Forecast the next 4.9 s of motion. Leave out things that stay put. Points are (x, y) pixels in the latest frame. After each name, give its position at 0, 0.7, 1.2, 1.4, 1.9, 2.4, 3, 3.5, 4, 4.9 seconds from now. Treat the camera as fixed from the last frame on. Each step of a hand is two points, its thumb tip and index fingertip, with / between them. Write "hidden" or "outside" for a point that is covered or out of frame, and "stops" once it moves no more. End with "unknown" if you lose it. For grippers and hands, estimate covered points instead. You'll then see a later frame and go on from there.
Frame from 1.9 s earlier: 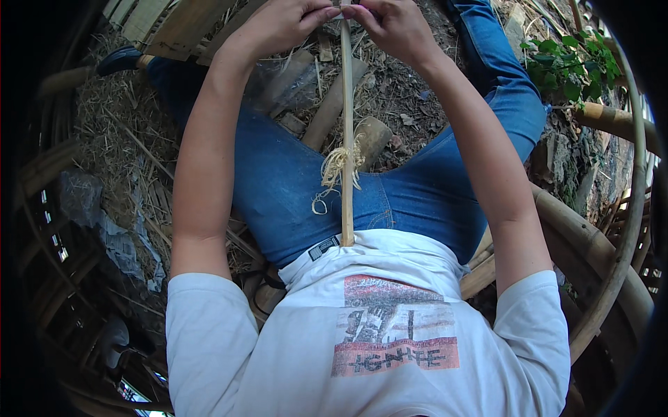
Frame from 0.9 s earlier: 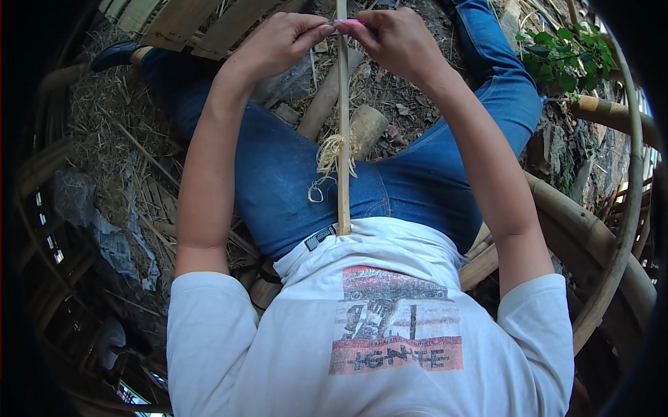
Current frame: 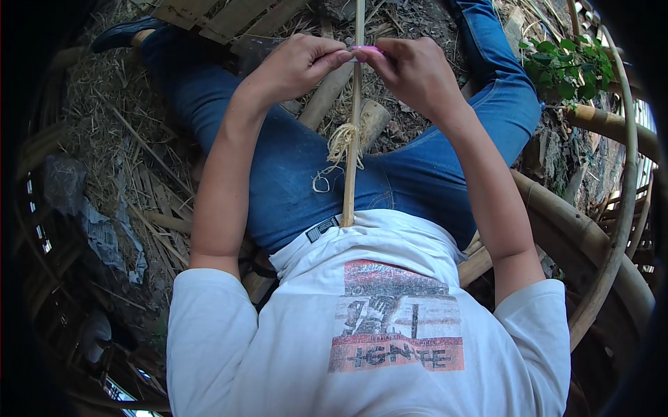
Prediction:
small pink-handled knife: (366, 50) (362, 93) (365, 111) (367, 67) outside outside outside outside outside (363, 38)
long thin bamboo strip: (357, 92) (356, 85) (358, 80) (354, 81) (346, 80) (348, 85) (348, 84) (347, 89) stops
left hand: (348, 55)/(345, 54) (343, 101)/(339, 103) (345, 116)/(342, 118) (346, 72)/(340, 74) outside outside outside outside/(326, 1) outside/(336, 10) (344, 40)/(331, 43)
right hand: (359, 50)/(371, 55) (357, 98)/(370, 101) (359, 113)/(376, 120) (359, 69)/(373, 76) outside outside outside outside outside/(368, 4) (356, 38)/(366, 44)

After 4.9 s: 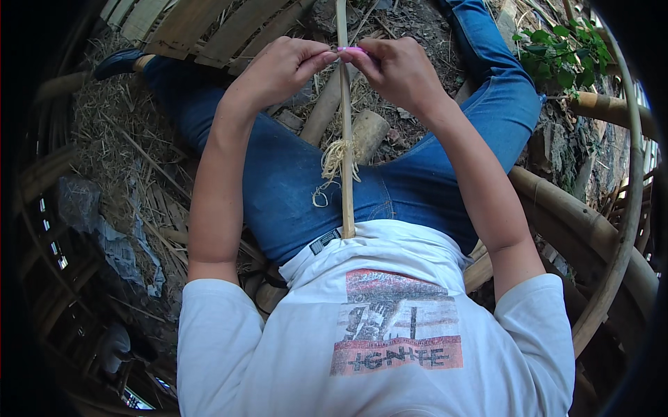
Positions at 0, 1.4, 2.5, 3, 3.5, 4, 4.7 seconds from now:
small pink-handled knife: (352, 50) (355, 116) (355, 26) outside outside outside outside
left hand: (333, 54)/(322, 58) (336, 122)/(336, 123) (333, 29)/(323, 20) outside outside outside outside/(333, 0)
right hand: (344, 52)/(356, 56) (348, 116)/(364, 121) (350, 33)/(367, 31) outside stops

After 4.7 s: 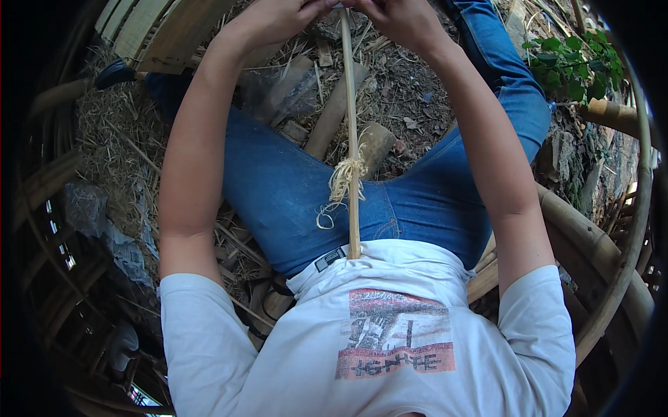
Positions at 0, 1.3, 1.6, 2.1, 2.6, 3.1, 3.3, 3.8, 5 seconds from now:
small pink-handled knife: (348, 2) (353, 23) (355, 36) (356, 49) (357, 63) (359, 62) (357, 67) (359, 133) (350, 1)
left hand: outside/(335, 7) (339, 29)/(331, 38) (337, 43)/(327, 50) (339, 56)/(331, 60) (342, 68)/(315, 77) (343, 69)/(323, 81) (342, 74)/(322, 82) (340, 143)/(337, 144) (335, 5)/(327, 13)
right hand: outside/(361, 3) (350, 21)/(357, 30) (352, 37)/(351, 33) (349, 50)/(349, 45) (351, 65)/(357, 65) (352, 63)/(358, 65) (351, 71)/(358, 68) (353, 141)/(364, 141) (345, 0)/(354, 5)

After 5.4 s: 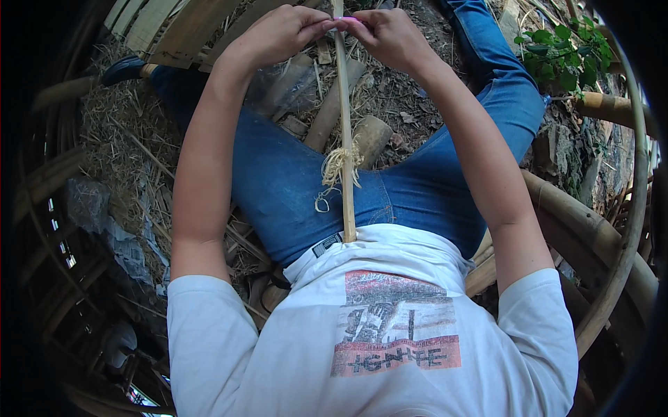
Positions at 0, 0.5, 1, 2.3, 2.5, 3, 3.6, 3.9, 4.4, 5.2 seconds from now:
small pink-handled knife: (349, 20) (352, 47) (354, 63) (356, 77) (349, 28) (347, 3) (344, 6) (343, 8) (345, 27) hidden
long thin bamboo strip: (345, 105) (347, 105) (348, 112) (345, 111) (344, 109) (346, 108) (345, 108) (343, 107) (345, 108) (358, 118)
left hand: (331, 24)/(321, 27) (337, 52)/(322, 59) (338, 69)/(323, 74) (337, 82)/(328, 82) (333, 30)/(326, 32) outside/(332, 10) (331, 0)/(327, 7) (327, 13)/(327, 15) (328, 34)/(331, 31) outside/(336, 15)
right hand: (343, 22)/(347, 26) (347, 48)/(347, 48) (348, 65)/(353, 65) (355, 84)/(363, 88) (348, 29)/(350, 29) (340, 1)/(345, 5) outside/(345, 5) (336, 13)/(347, 21) (342, 30)/(352, 35) outside

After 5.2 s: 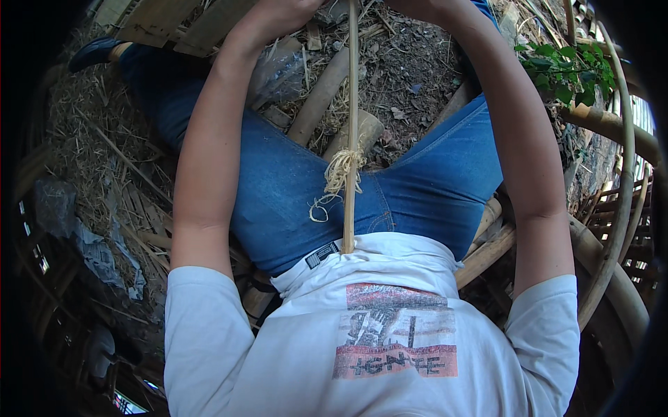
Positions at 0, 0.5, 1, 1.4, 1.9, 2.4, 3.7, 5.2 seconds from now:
small pink-handled knife: hidden hidden (369, 32) (369, 60) (366, 105) (364, 145) outside (357, 44)
long thin bamboo strip: (353, 114) (353, 113) (358, 108) (356, 108) (352, 97) (354, 100) (345, 75) (342, 81)
left hand: outside (349, 1)/(346, 12) (354, 35)/(348, 37) (350, 64)/(347, 63) (347, 108)/(338, 106) (347, 147)/(336, 147) outside (338, 44)/(335, 43)
right hand: outside (354, 2)/(371, 8) (364, 35)/(371, 32) (365, 65)/(367, 59) (359, 111)/(368, 107) (359, 152)/(372, 152) outside (354, 41)/(353, 42)

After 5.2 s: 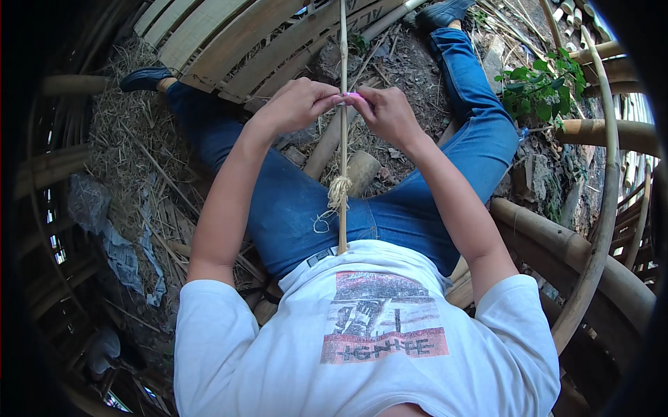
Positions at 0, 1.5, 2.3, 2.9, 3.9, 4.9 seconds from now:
small pink-handled knife: (354, 96) (350, 173) (346, 59) (344, 48) (341, 87) (343, 122)
left hand: (339, 96)/(338, 95) (336, 175)/(334, 178) (331, 60)/(323, 63) (328, 49)/(322, 51) (330, 88)/(324, 89) (329, 124)/(322, 127)
right hand: (350, 94)/(351, 95) (347, 171)/(355, 173) (338, 59)/(342, 60) (339, 46)/(342, 46) (339, 87)/(347, 91) (339, 126)/(344, 127)

